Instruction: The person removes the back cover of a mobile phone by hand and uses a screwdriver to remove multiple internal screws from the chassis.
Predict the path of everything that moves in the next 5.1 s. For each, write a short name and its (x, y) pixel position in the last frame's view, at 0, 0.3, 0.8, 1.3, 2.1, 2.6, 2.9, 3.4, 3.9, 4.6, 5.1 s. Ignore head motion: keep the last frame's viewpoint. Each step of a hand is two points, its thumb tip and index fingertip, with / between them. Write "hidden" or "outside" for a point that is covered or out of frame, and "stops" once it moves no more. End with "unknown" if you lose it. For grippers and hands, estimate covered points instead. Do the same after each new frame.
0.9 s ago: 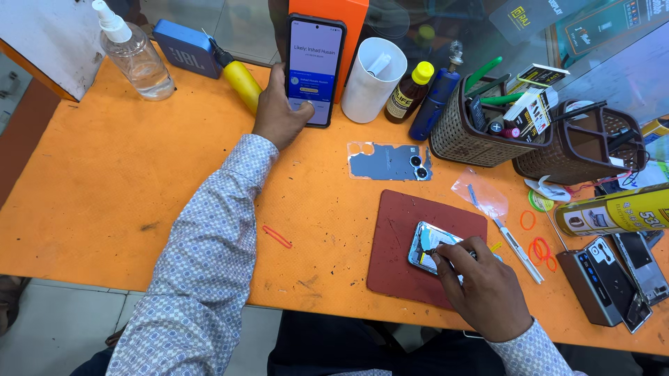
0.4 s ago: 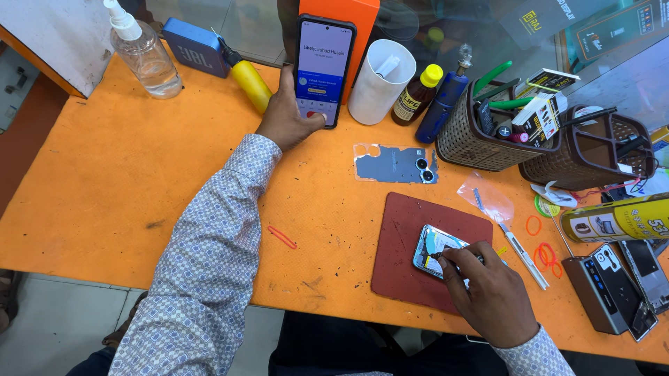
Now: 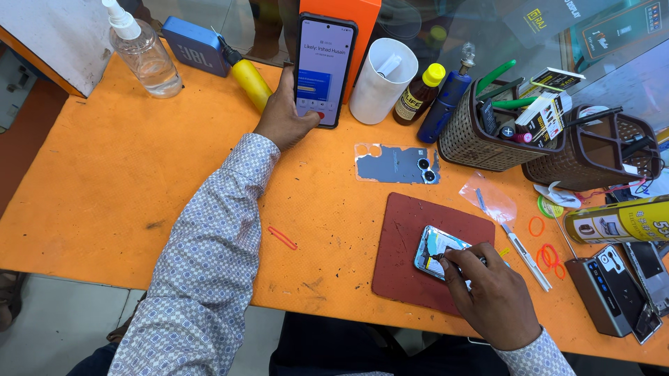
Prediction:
small black screwdriver: (447, 256) (448, 256) (450, 253) (450, 257) (454, 248) (453, 245) (449, 241) (447, 236) (450, 234) (451, 234) (457, 230)
left hand: (316, 115)/(305, 71) (323, 108)/(307, 70) (320, 94)/(311, 90) (404, 284)/(414, 229) (416, 265)/(415, 248) (414, 238)/(409, 232) (420, 232)/(406, 231) (414, 242)/(415, 234) (415, 243)/(418, 236) (416, 246)/(419, 238) (415, 242)/(414, 234)
right hand: (445, 269)/(449, 259) (445, 268)/(450, 259) (438, 272)/(441, 261) (439, 276)/(441, 260) (452, 258)/(460, 246) (450, 253)/(458, 242) (445, 254)/(462, 248) (441, 256)/(437, 238) (448, 252)/(443, 235) (450, 248)/(452, 234) (452, 237)/(461, 226)

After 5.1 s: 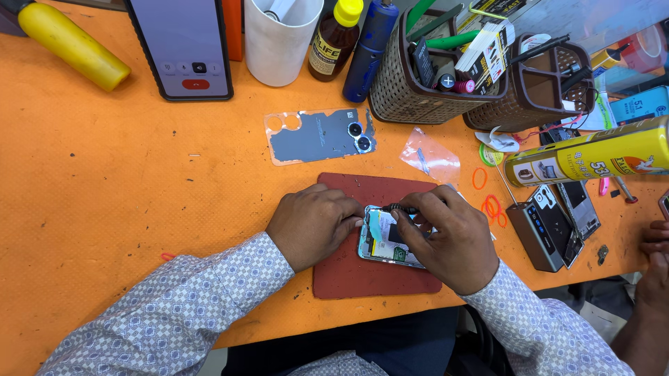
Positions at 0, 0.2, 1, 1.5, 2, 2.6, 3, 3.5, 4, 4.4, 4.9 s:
opened light blue phone chassis: (401, 238) (402, 239) (410, 241) (415, 244) (416, 245) (415, 247) (414, 246) (409, 247) (405, 245) stops
small black screwdriver: (402, 210) (410, 209) (453, 243) hidden hidden (436, 245) (454, 210) (436, 219) (423, 223) (411, 210) (410, 208)
small shiny light blue cover strip: (374, 226) (374, 226) (374, 226) (374, 226) (374, 226) (391, 216) (386, 201) (366, 169) (361, 174) stops
left hand: (358, 227)/(355, 216) (356, 222)/(351, 214) (374, 262)/(367, 205) (367, 252)/(369, 214) (366, 249)/(368, 214) (378, 222)/(372, 218) (377, 209)/(364, 215) (371, 190)/(354, 194) (362, 215)/(358, 210) (367, 228)/(360, 216) (365, 226)/(360, 214)
right hand: (397, 218)/(405, 205) (407, 216)/(414, 204) (474, 255)/(459, 234) (414, 269)/(409, 238) (407, 261)/(399, 233) (431, 249)/(435, 231) (447, 209)/(457, 194) (433, 216)/(453, 206) (411, 221)/(433, 210) (395, 222)/(418, 218) (403, 235)/(399, 214)

